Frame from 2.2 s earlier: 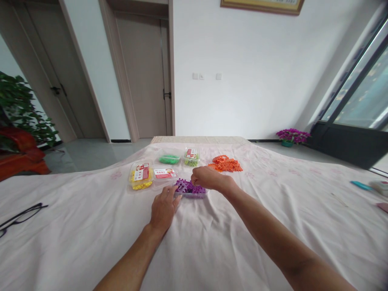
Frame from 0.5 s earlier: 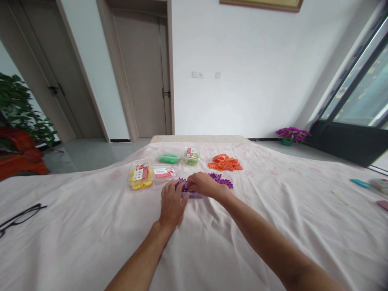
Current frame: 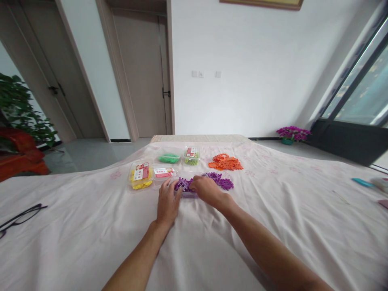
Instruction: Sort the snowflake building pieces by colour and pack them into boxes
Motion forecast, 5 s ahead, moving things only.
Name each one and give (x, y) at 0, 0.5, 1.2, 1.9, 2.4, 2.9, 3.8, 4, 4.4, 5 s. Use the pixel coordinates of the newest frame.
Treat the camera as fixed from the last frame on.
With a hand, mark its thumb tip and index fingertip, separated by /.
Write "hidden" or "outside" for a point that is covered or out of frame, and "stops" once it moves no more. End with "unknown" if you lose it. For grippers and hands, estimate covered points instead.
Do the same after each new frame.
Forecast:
purple snowflake piece: hidden hidden (220, 181) (225, 176) (211, 171) (196, 182) (186, 187) hidden hidden hidden
left hand: (181, 188)/(178, 181) (179, 189)/(182, 184) (171, 188)/(174, 185) (170, 188)/(174, 187) (180, 192)/(183, 188) (187, 194)/(189, 191) (175, 188)/(177, 182) (174, 187)/(176, 182) (175, 188)/(178, 185) (169, 191)/(175, 193)
right hand: (195, 188)/(194, 193) (195, 190)/(190, 193) (218, 178)/(218, 170) (228, 175)/(223, 171) (212, 169)/(208, 169) (202, 178)/(197, 180) (191, 193)/(186, 196) (192, 191)/(189, 191) (193, 188)/(189, 191) (226, 175)/(226, 173)

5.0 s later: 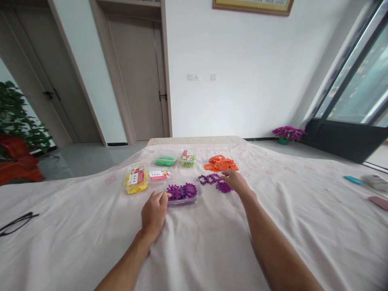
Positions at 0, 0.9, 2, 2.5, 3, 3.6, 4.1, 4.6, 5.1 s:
clear plastic box for purple pieces: (183, 195) (186, 200) (184, 203) (189, 201) (186, 197) (185, 198) (188, 199) stops
purple snowflake piece: (204, 179) (204, 171) (183, 191) hidden hidden hidden hidden hidden hidden
purple snowflake piece: hidden hidden (207, 179) (205, 179) (202, 179) (187, 174) hidden hidden hidden
purple snowflake piece: hidden hidden hidden hidden hidden hidden hidden (208, 179) (194, 179)
left hand: (164, 195)/(170, 196) (170, 193)/(168, 184) (172, 193)/(171, 186) (170, 196)/(169, 186) (166, 196)/(164, 187) (167, 192)/(166, 187) (179, 200)/(184, 193) (181, 203)/(184, 191) (181, 202)/(185, 195)
right hand: (222, 176)/(221, 174) (207, 167)/(204, 168) (182, 197)/(183, 189) (195, 180)/(195, 176) (205, 184)/(201, 180) (190, 181)/(188, 180) (201, 179)/(198, 176) (210, 184)/(211, 182) (200, 185)/(198, 182)

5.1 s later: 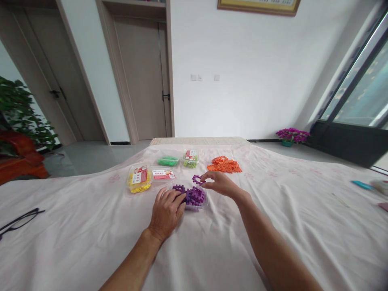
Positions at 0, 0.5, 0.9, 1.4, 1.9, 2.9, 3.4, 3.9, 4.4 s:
purple snowflake piece: (197, 179) (196, 195) hidden hidden hidden hidden hidden hidden hidden
purple snowflake piece: hidden (229, 188) (227, 187) (226, 187) (202, 185) (195, 191) hidden hidden hidden
purple snowflake piece: hidden hidden hidden hidden hidden (229, 188) (224, 187) (194, 181) hidden
left hand: (184, 202)/(188, 195) (184, 202)/(187, 195) (184, 203)/(185, 194) (185, 203)/(185, 192) (182, 200)/(184, 192) (182, 200)/(183, 191) (176, 196)/(175, 184) (174, 194)/(172, 182) (180, 198)/(184, 189)
right hand: (203, 186)/(201, 183) (201, 197)/(192, 196) (209, 187)/(201, 181) (229, 192)/(230, 186) (206, 193)/(199, 177) (201, 191)/(197, 188) (227, 193)/(225, 185) (197, 187)/(193, 177) (197, 179)/(194, 176)

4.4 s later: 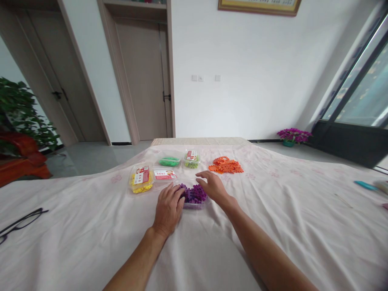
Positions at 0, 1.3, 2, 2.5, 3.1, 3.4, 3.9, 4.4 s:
clear lid with pink and white label: (165, 175) (164, 174) (161, 165) (184, 187) (188, 188) stops
left hand: (183, 198)/(185, 189) (159, 184)/(162, 178) (152, 177)/(149, 169) (175, 199)/(173, 186) (183, 207)/(181, 194) (171, 196)/(165, 185) (172, 195)/(170, 188) (175, 194)/(171, 192)
right hand: (199, 180)/(196, 176) (212, 184)/(209, 185) (212, 183)/(209, 185) (214, 182)/(208, 180) (209, 188)/(205, 180) (208, 189)/(204, 181) (208, 187)/(205, 180) (206, 181)/(207, 188)

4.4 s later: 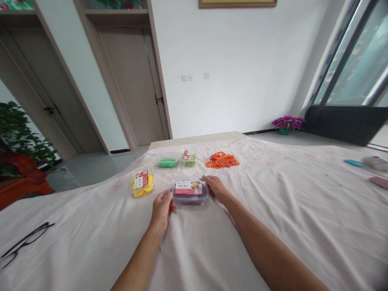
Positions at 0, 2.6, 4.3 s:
clear plastic box for purple pieces: (190, 199) (143, 176) (153, 166)
clear lid with pink and white label: (189, 188) (139, 168) (151, 160)
left hand: (174, 192)/(171, 191) (141, 174)/(140, 176) (32, 247)/(14, 248)
right hand: (203, 177)/(205, 184) (193, 196)/(190, 195) (191, 194)/(190, 194)

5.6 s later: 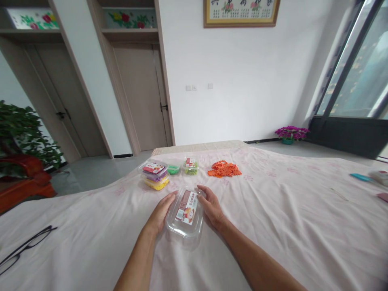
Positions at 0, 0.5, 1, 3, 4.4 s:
clear lid with fruit picture label: (186, 212) (190, 208) (192, 208) (198, 222) (196, 227)
right hand: (199, 196)/(198, 188) (206, 195)/(202, 186) (205, 193)/(201, 188) (211, 201)/(203, 193) (203, 207)/(196, 192)

